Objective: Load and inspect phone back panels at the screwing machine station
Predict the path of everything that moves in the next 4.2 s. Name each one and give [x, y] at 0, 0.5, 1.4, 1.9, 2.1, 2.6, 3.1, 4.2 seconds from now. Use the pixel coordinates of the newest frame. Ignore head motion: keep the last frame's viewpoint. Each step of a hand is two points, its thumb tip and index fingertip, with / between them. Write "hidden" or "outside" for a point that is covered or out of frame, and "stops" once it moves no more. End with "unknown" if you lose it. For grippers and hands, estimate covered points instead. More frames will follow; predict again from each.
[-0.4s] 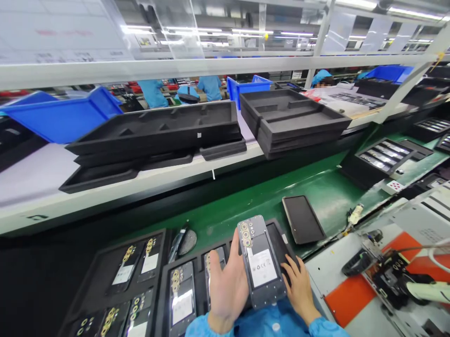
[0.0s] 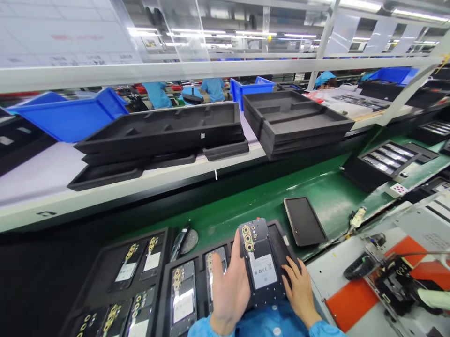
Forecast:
phone with exposed back and white label: [260, 262] [255, 267] [250, 257] [244, 249] stops
blue-edged phone with white label: hidden hidden hidden [300, 216] [298, 216] [301, 216] [254, 272] [247, 281]
small black foam tray: [304, 221] [304, 221] [310, 216] [326, 205] [321, 206] stops
left hand: [217, 249]/[243, 229] [231, 248]/[241, 238] [251, 266]/[248, 251] unknown
right hand: [283, 276]/[281, 267] [284, 275]/[281, 269] [305, 237]/[307, 237] [322, 223]/[326, 219] [303, 227]/[305, 222] [299, 220]/[302, 226] [266, 315]/[258, 279] [300, 246]/[299, 240]

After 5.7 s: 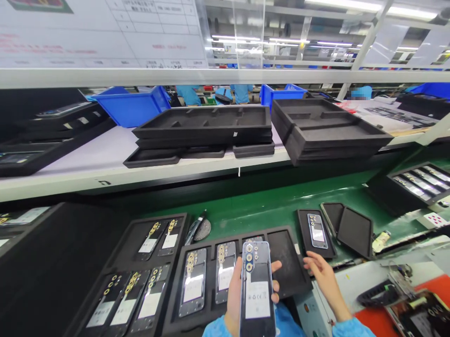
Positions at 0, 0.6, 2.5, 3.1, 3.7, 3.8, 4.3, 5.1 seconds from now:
blue-edged phone with white label: [257, 290] [261, 281] [264, 275] [276, 296] [278, 299] [278, 300] stops
clear screen protector film: hidden [261, 278] hidden [279, 300] [279, 307] stops
left hand: [244, 257]/[275, 261] [242, 255]/[273, 251] [250, 243]/[276, 247] [268, 252]/[306, 283] [268, 253]/[305, 286] [267, 254]/[305, 290] [267, 257]/[307, 293] [269, 259]/[304, 295]
right hand: [309, 258]/[307, 254] [270, 317]/[263, 307] unknown

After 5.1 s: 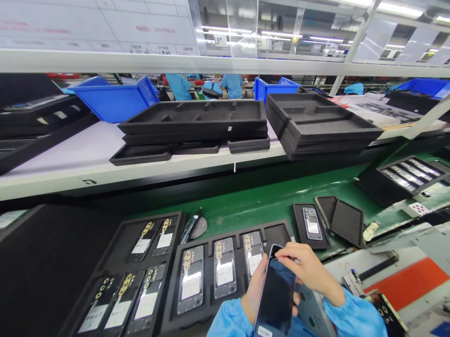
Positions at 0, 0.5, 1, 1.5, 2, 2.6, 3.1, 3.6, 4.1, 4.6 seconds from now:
blue-edged phone with white label: [276, 294] [277, 294] [277, 294] [277, 296] [274, 286] [274, 276] [271, 270] [275, 274] stops
black phone with gold camera rings: hidden [380, 318] [380, 318] [380, 318] [380, 318] [380, 318] [380, 318] [380, 318] [374, 328] [367, 321]
clear screen protector film: [277, 298] [277, 296] [277, 295] [277, 297] [274, 286] [274, 276] [274, 275] [275, 273] stops
left hand: [266, 253]/[301, 284] [266, 253]/[298, 287] [267, 254]/[296, 288] [272, 258]/[300, 290] [267, 250]/[295, 257] [268, 244]/[289, 244] unknown
right hand: [279, 257]/[273, 261] [281, 257]/[277, 257] [280, 256]/[277, 255] [283, 256]/[279, 243] [257, 293]/[272, 253] [275, 273]/[289, 241] [250, 282]/[269, 242] [261, 273]/[276, 236] outside/[375, 336] outside/[367, 336]

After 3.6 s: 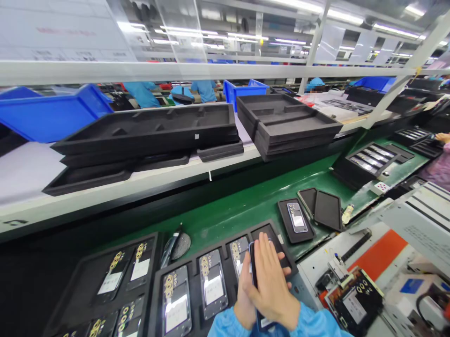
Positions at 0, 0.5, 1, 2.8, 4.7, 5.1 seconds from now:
blue-edged phone with white label: [262, 281] [263, 274] [273, 274] [260, 280] [363, 297] [362, 300]
black phone with gold camera rings: [356, 301] [360, 305] [353, 300] [267, 249] stops
left hand: [251, 251]/[274, 247] [251, 245]/[274, 255] [261, 248]/[279, 261] unknown
right hand: [247, 284]/[260, 241] [352, 327]/[361, 311] [351, 331]/[355, 315] [257, 308]/[252, 301] [336, 309]/[341, 293] [336, 313]/[346, 297]

